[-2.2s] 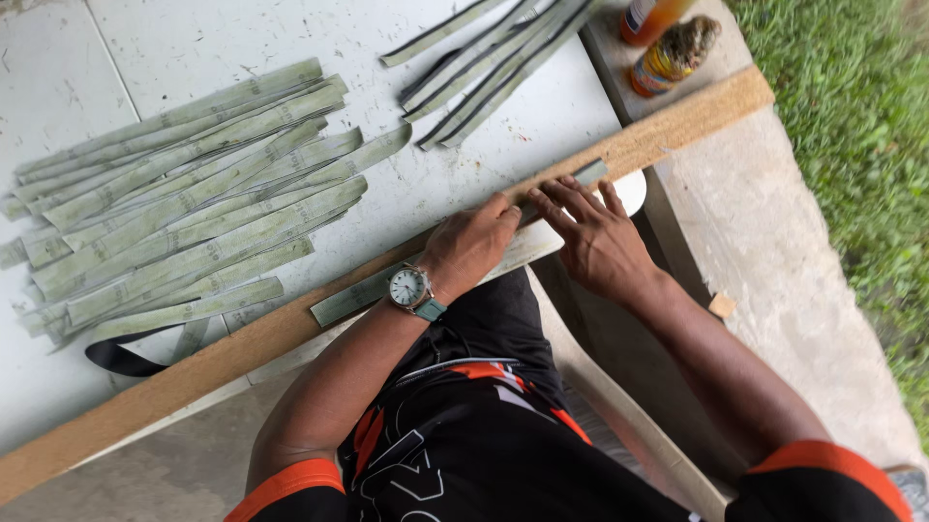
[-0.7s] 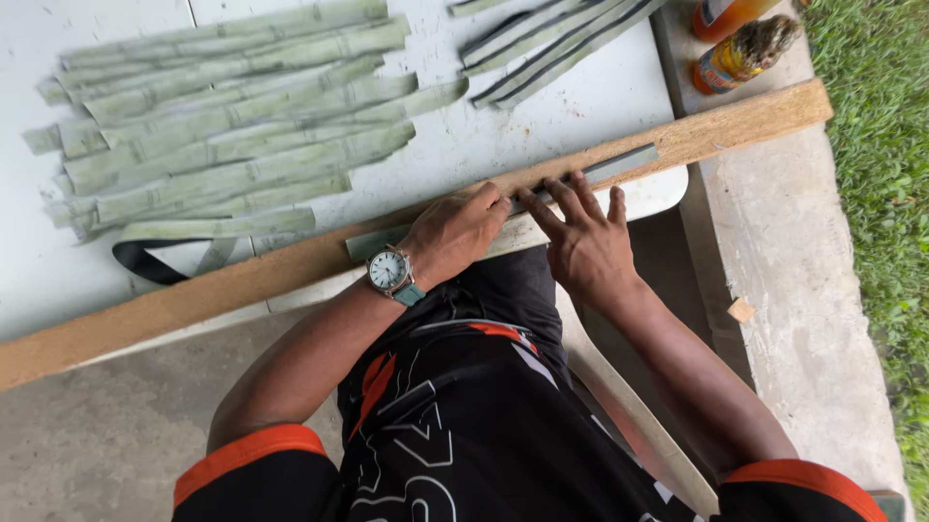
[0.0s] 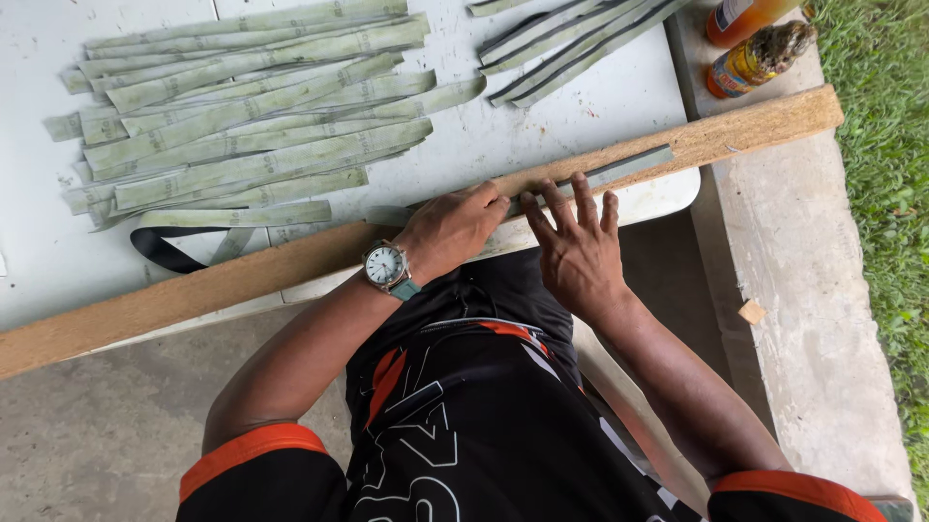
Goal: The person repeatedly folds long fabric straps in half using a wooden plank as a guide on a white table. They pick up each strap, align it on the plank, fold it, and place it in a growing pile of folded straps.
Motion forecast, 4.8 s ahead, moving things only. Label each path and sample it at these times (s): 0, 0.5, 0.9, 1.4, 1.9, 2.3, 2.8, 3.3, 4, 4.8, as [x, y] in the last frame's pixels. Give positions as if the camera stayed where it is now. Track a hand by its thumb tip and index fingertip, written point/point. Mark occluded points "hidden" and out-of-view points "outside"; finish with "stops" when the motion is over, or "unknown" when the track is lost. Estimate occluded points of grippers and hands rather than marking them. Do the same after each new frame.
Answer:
pale green fabric strap with black backing: [518, 203] [525, 200] [532, 197] [535, 195] [534, 192] [531, 196] [531, 192] [529, 192] [528, 196] [529, 188]
left hand: [488, 218]/[498, 202] [480, 222]/[483, 211] [472, 223]/[475, 212] [449, 223]/[449, 225] [446, 226]/[446, 226] [438, 232]/[441, 220] [420, 236]/[427, 222] [416, 237]/[416, 226] [388, 249]/[397, 231] [369, 256]/[372, 237]
right hand: [549, 237]/[528, 195] [535, 236]/[513, 196] [522, 240]/[505, 199] [519, 244]/[501, 195] [507, 242]/[484, 205] [499, 241]/[478, 203] [482, 253]/[461, 209] [474, 255]/[449, 209] [452, 263]/[423, 219] [425, 265]/[388, 229]

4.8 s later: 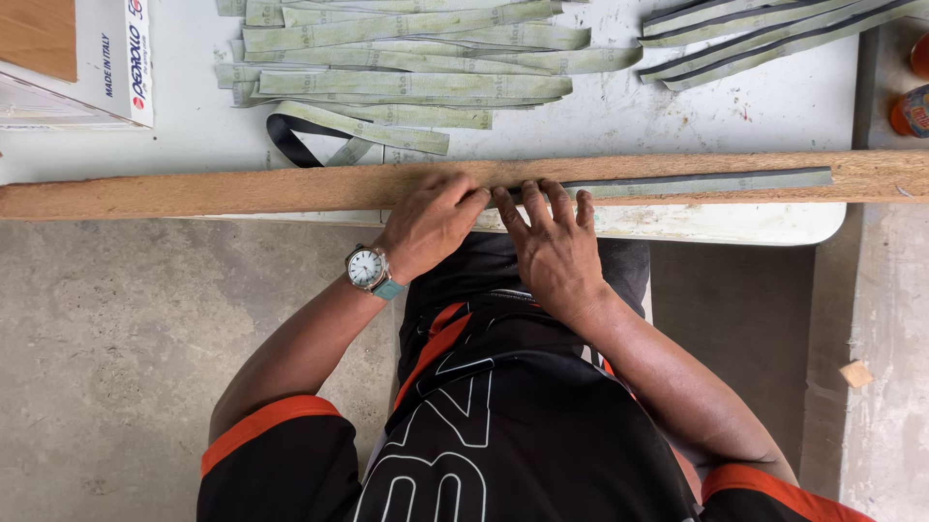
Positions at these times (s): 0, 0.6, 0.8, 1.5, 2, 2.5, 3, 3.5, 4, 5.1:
pale green fabric strap with black backing: [660, 187] [654, 190] [650, 194] [628, 197] [633, 194] [650, 200] [628, 187] [603, 166] [610, 187] [611, 199]
left hand: [474, 212]/[481, 195] [459, 240]/[479, 198] [456, 241]/[475, 199] [449, 243]/[460, 202] [455, 242]/[464, 202] [497, 216]/[493, 204] [466, 204]/[460, 174] [449, 197]/[439, 160] [446, 197]/[436, 162] [435, 204]/[430, 176]
right hand: [526, 236]/[502, 190] [527, 236]/[505, 191] [548, 229]/[523, 191] [664, 231]/[641, 187] [741, 226]/[713, 186] [759, 193]/[760, 191] [550, 243]/[547, 215] [541, 225]/[544, 177] [460, 241]/[455, 198] [769, 218]/[772, 184]

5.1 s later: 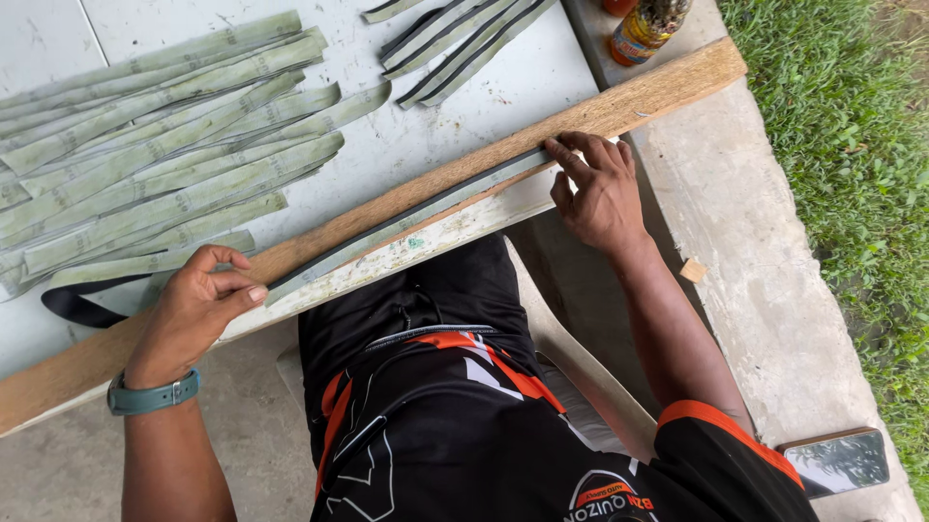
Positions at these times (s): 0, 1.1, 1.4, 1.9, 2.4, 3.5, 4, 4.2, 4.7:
pale green fabric strap with black backing: [417, 216] outside [481, 26] stops
pale green fabric strap with black backing: [145, 65] [145, 65] [145, 65] [145, 65] [160, 45] [419, 192] [457, 192] [456, 190] [448, 195]
left hand: [264, 292]/[249, 267] [353, 132]/[320, 112] [326, 178]/[318, 168] [316, 217]/[308, 207] [262, 267]/[257, 248] [284, 247]/[290, 243] [506, 167]/[501, 149] [550, 141]/[549, 118] [542, 141]/[546, 123]
right hand: [566, 169]/[550, 139] outside outside outside outside [574, 131]/[570, 118] [579, 132]/[572, 113] [583, 126]/[573, 111] [579, 128]/[574, 121]

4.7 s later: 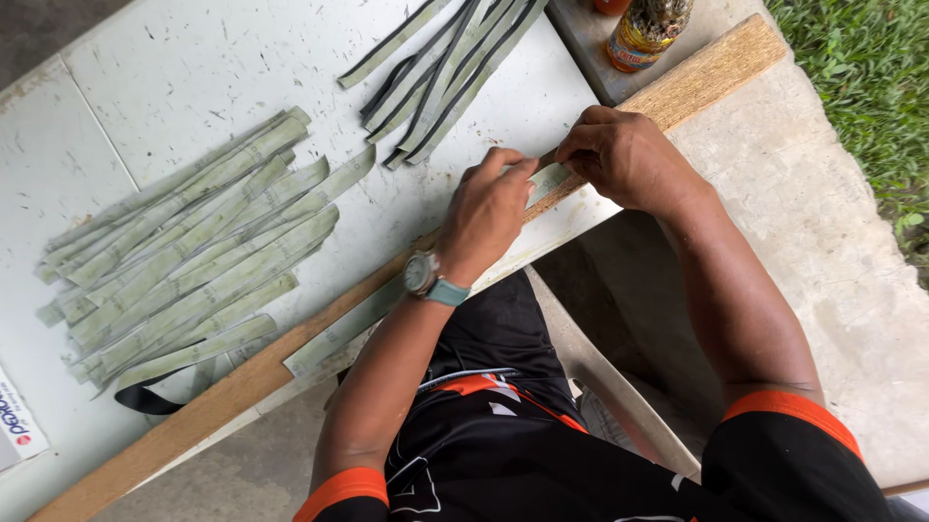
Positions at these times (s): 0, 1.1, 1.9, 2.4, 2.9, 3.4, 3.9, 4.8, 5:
pale green fabric strap with black backing: [433, 261] [411, 270] [409, 275] [411, 273] [407, 276] [419, 270] [427, 268] [412, 276] [409, 280]
left hand: [527, 187]/[530, 163] [526, 195]/[522, 184] [513, 209]/[508, 204] [492, 215]/[492, 205] [486, 226]/[487, 215] [478, 234]/[477, 214] [462, 249]/[467, 228] [424, 280]/[427, 262] [421, 281]/[421, 265]
right hand: [571, 163]/[563, 157] [571, 174]/[560, 156] [574, 214]/[531, 176] [566, 227]/[523, 183] [551, 232]/[509, 192] [537, 231]/[494, 195] [522, 250]/[486, 206] [482, 273]/[442, 240] [480, 278]/[435, 245]

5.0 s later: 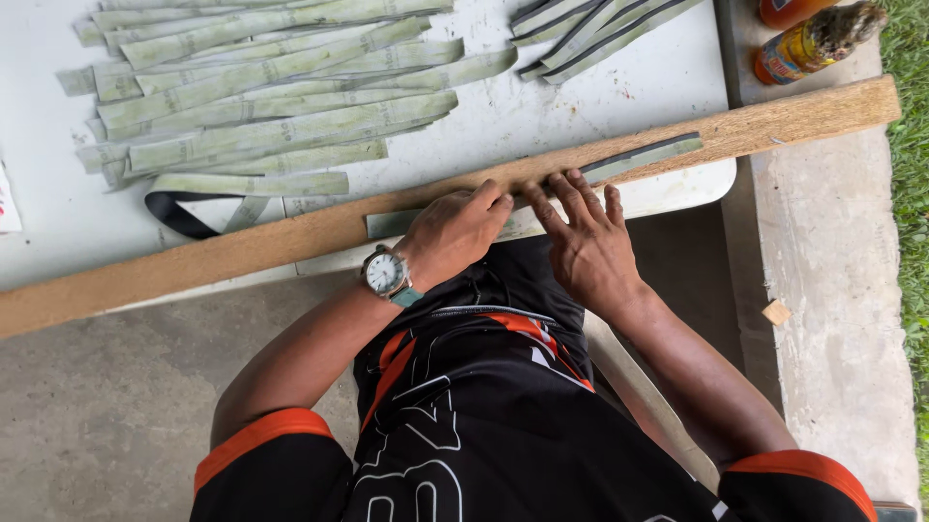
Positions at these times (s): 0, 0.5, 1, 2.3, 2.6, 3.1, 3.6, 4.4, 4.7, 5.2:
pale green fabric strap with black backing: [528, 194] [531, 185] [543, 188] [650, 169] [654, 163] [644, 167] [653, 169] [649, 164] [649, 167] [650, 157]
left hand: [501, 212]/[505, 197] [487, 206]/[495, 192] [534, 189]/[548, 176] [546, 203]/[560, 187] [548, 202]/[559, 188] [527, 204]/[533, 192] [510, 211]/[518, 193] [479, 217]/[488, 197] [469, 220]/[479, 203] [468, 235]/[479, 193]
right hand: [559, 228]/[531, 181] [552, 219]/[538, 170] [717, 154]/[709, 120] [605, 231]/[593, 176] [597, 226]/[583, 176] [579, 227]/[564, 175] [567, 229]/[552, 180] [536, 230]/[513, 187] [526, 236]/[505, 191] [533, 227]/[505, 183]

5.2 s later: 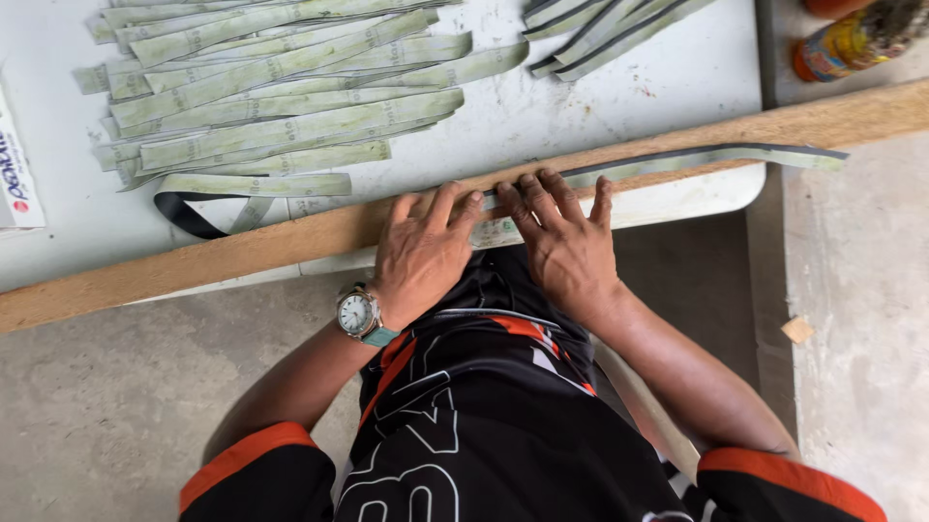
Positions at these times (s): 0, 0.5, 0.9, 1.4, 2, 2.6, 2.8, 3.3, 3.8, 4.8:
pale green fabric strap with black backing: [658, 162] [638, 174] [656, 190] [650, 170] [573, 168] [575, 167] [566, 176] [545, 184] [560, 179] outside
left hand: [466, 238]/[477, 196] [480, 204]/[470, 196] [500, 212]/[496, 196] [497, 199]/[489, 199] [395, 202]/[380, 168] [389, 196]/[386, 179] [389, 216]/[374, 195] [385, 218]/[370, 197] [385, 218]/[375, 200] [452, 177]/[441, 163]
right hand: [533, 231]/[505, 185] [625, 225]/[632, 196] [636, 457]/[655, 461] [530, 247]/[539, 185] [439, 242]/[409, 192] [509, 232]/[479, 175] [558, 229]/[530, 168] [678, 213]/[664, 148] [761, 176]/[757, 133] outside

